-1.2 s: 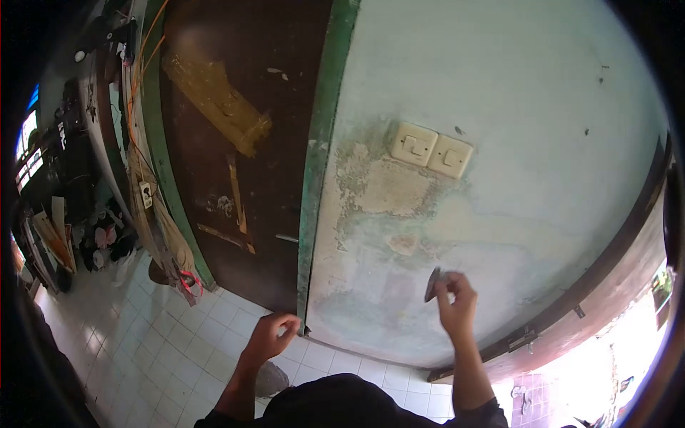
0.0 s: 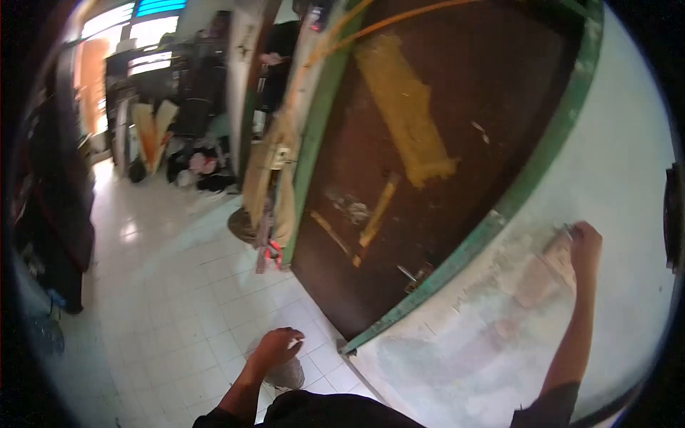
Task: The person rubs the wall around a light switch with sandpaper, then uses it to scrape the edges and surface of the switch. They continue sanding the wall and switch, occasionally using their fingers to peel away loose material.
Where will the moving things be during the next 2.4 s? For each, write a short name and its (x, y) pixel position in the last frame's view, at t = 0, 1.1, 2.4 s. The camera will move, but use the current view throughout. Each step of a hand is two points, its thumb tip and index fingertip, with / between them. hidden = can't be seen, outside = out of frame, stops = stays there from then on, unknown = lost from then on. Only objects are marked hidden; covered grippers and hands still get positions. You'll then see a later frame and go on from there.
small dark piece of sandpaper: (568, 230) (435, 353) (146, 347)
left hand: (299, 343)/(300, 337) (354, 403)/(357, 391) (140, 344)/(147, 350)
right hand: (576, 231)/(574, 229) (444, 355)/(445, 353) (151, 364)/(158, 358)

